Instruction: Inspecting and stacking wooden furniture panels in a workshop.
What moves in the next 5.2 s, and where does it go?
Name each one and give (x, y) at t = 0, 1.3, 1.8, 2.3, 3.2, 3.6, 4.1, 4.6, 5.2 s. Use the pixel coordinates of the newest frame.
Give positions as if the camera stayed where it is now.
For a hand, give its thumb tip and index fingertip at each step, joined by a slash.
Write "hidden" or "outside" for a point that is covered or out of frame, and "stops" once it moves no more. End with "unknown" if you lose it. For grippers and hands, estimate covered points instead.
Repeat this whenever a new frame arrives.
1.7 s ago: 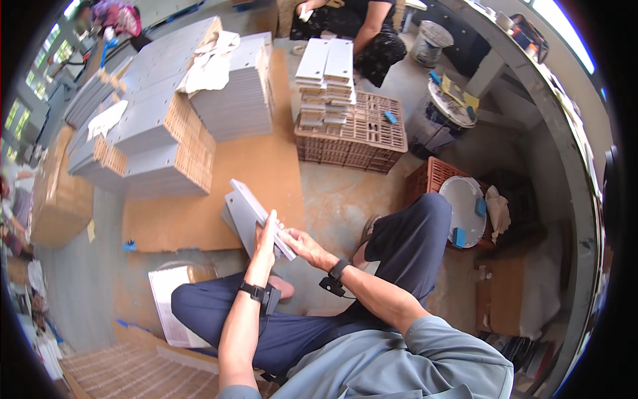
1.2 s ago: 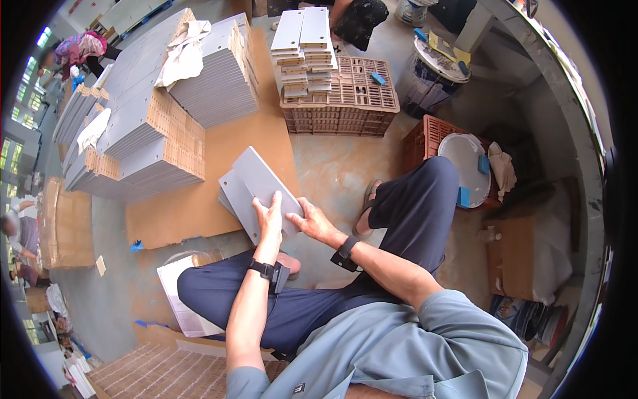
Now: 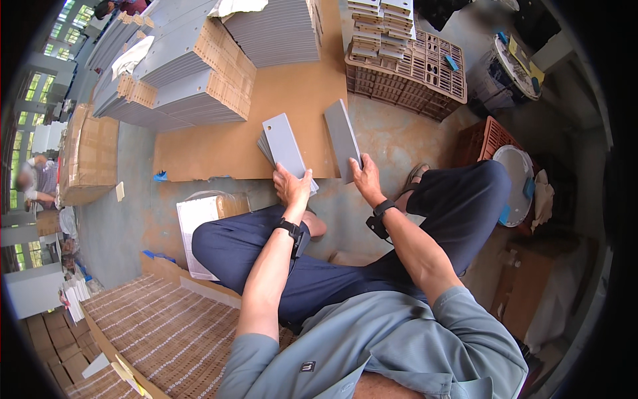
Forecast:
grey wooden panel: (342, 140) (324, 147) (324, 147) (324, 147) hidden hidden hidden hidden hidden
grey wooden panel: (285, 150) (357, 135) (423, 104) (363, 110) (327, 148) (327, 148) (327, 148) (327, 148) hidden
grey wooden panel: hidden (288, 157) (288, 157) (283, 150) (317, 134) (422, 94) (404, 97) (332, 132) (318, 141)
grey wooden panel: hidden hidden hidden hidden (288, 158) (288, 158) (288, 158) (288, 155) (334, 137)
left hand: (309, 173)/(275, 164) (360, 172)/(348, 154) (370, 184)/(361, 166) (313, 170)/(284, 158) (338, 170)/(315, 158) (392, 184)/(379, 161) (367, 188)/(357, 173) (312, 182)/(279, 175) (351, 173)/(330, 160)
right hand: (352, 160)/(358, 160) (357, 153)/(351, 145) (415, 121)/(434, 101) (364, 140)/(376, 113) (333, 154)/(325, 149) (408, 120)/(438, 104) (398, 124)/(421, 103) (338, 162)/(357, 134) (340, 154)/(332, 153)

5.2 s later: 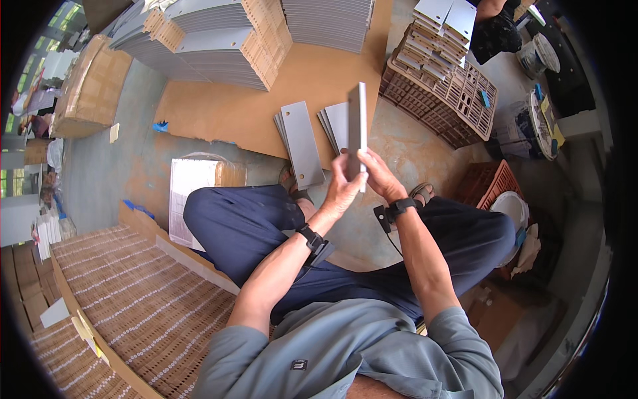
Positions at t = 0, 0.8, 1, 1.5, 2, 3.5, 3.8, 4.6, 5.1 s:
grey wooden panel: (358, 135) (449, 119) (399, 119) (343, 138) (340, 141) hidden hidden hidden hidden
grey wooden panel: (302, 144) (302, 144) (299, 136) (295, 132) (396, 127) (347, 141) (347, 141) (347, 141) hidden
grey wooden panel: hidden hidden hidden hidden (296, 148) (329, 124) (396, 127) (403, 123) (343, 140)
left hand: (364, 175)/(344, 156) (339, 174)/(323, 157) (316, 163)/(290, 150) (320, 162)/(285, 153) (386, 172)/(383, 159) (350, 158)/(329, 146) (389, 172)/(383, 155) (335, 165)/(319, 155) (315, 172)/(282, 167)
right hand: (359, 153)/(349, 149) (433, 137)/(459, 129) (388, 146)/(415, 125) (345, 156)/(364, 134) (385, 146)/(405, 126) (359, 151)/(364, 135) (391, 148)/(401, 134) (394, 149)/(416, 125) (351, 162)/(367, 138)

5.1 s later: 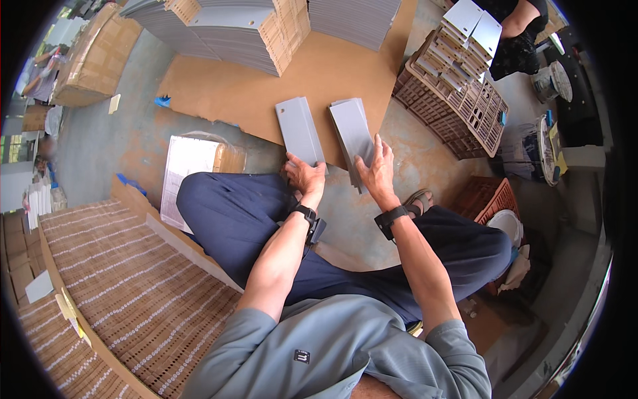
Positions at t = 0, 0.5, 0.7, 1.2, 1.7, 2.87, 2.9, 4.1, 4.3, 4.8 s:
grey wooden panel: (300, 135) (413, 135) (462, 124) (464, 136) (355, 133) (358, 143) (358, 143) hidden hidden hidden
grey wooden panel: hidden (306, 138) (306, 138) (306, 138) (302, 135) (467, 139) (469, 139) hidden hidden hidden
left hand: (320, 164)/(286, 155) (401, 177)/(396, 155) (400, 184)/(392, 166) (364, 173)/(363, 165) (322, 165)/(292, 157) (394, 190)/(393, 182) (390, 189)/(389, 181) (369, 162)/(347, 166) (379, 157)/(358, 166) (371, 154)/(368, 148)
right hand: (359, 159)/(379, 137) (403, 157)/(406, 136) (436, 142)/(467, 133) (444, 150)/(470, 144) (353, 169)/(378, 142) (446, 151)/(475, 147) (446, 150)/(477, 147) (367, 150)/(372, 150) (375, 144)/(373, 149) (367, 141)/(367, 145)

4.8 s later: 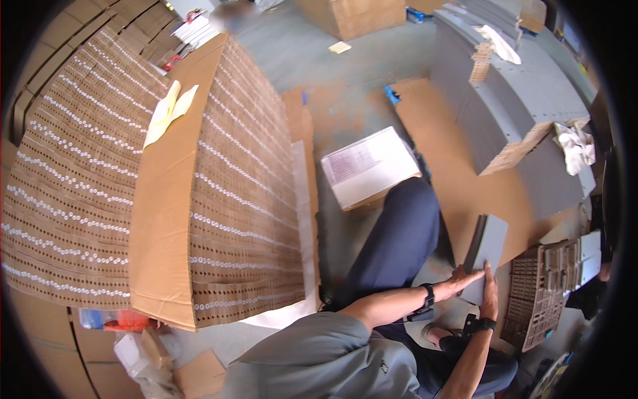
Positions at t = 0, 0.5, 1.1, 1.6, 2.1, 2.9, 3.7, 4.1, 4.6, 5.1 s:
stack of grey wooden panels: (484, 253) (485, 229) (459, 187) (425, 104) (418, 99) (421, 102) (427, 99) stops
stack of grey wooden panels: hidden hidden hidden hidden hidden (472, 122) (464, 113) (459, 110) (465, 137) (490, 170)
left hand: (482, 274)/(476, 269) (482, 250)/(473, 245) (461, 188)/(464, 196) (429, 95)/(430, 106) (421, 91)/(421, 101) (418, 95)/(410, 105) (486, 107)/(463, 125) (485, 109)/(470, 128) (490, 132)/(489, 147) (515, 176)/(500, 188)
right hand: (489, 264)/(480, 266) (493, 242)/(487, 237) (479, 216)/(481, 212) (474, 232)/(475, 227) (476, 228)/(478, 225) (482, 223)/(482, 225) (493, 154)/(491, 151) (488, 154)/(485, 148) (513, 156)/(492, 164) (525, 179)/(500, 172)

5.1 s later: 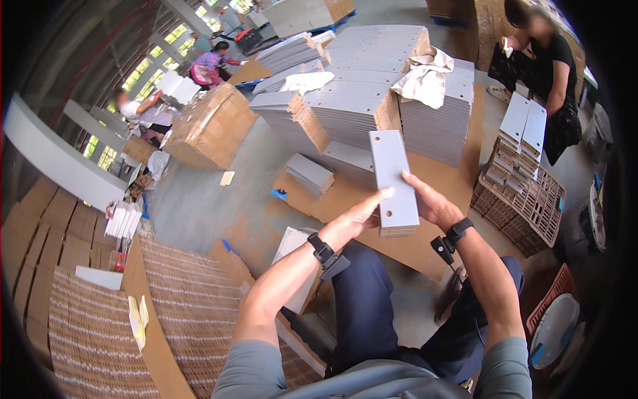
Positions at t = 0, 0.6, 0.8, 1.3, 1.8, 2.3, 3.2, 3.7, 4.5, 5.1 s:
stack of grey wooden panels: (393, 182) (432, 210) (442, 202) (439, 238) (445, 230) (436, 226) (416, 203) (411, 218) (366, 252) (370, 238)
left hand: (391, 188)/(398, 199) (439, 241)/(437, 204) (445, 246)/(437, 192) (439, 271)/(440, 248) (439, 262)/(439, 221) (433, 257)/(432, 219) (425, 237)/(423, 215) (420, 242)/(415, 222) (405, 239)/(389, 242) (409, 226)/(389, 228)
right hand: (408, 174)/(392, 184) (445, 239)/(454, 190) (446, 240)/(460, 189) (442, 271)/(462, 223) (446, 266)/(464, 218) (439, 257)/(455, 212) (426, 238)/(441, 191) (417, 241)/(429, 203) (415, 253)/(383, 243) (408, 242)/(371, 238)

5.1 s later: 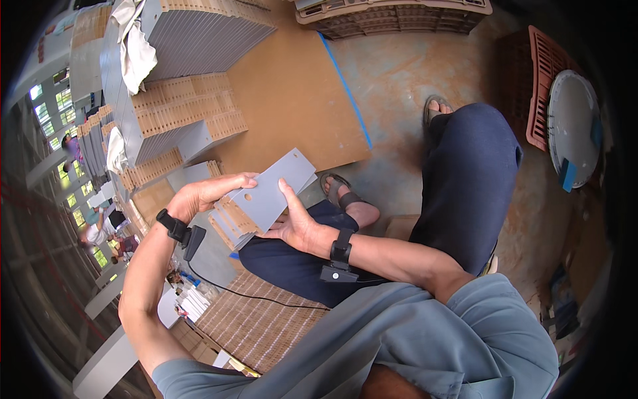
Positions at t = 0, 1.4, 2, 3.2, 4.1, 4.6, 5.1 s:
stack of grey wooden panels: (263, 198) (319, 131) (319, 129) (323, 140) stops
grey wooden panel: hidden hidden hidden (439, 10) (241, 168) (198, 175) (201, 169)
left hand: (259, 183)/(263, 179) (327, 152)/(307, 145) (343, 142)/(315, 141) (378, 150)/(373, 134) (243, 175)/(251, 168) (198, 181)/(205, 177) (205, 169)/(218, 163)
right hand: (286, 178)/(265, 196) (337, 152)/(345, 126) (346, 182)/(339, 155) (442, 52)/(462, 20) (320, 140)/(319, 127) (338, 130)/(340, 113) (338, 123)/(337, 108)

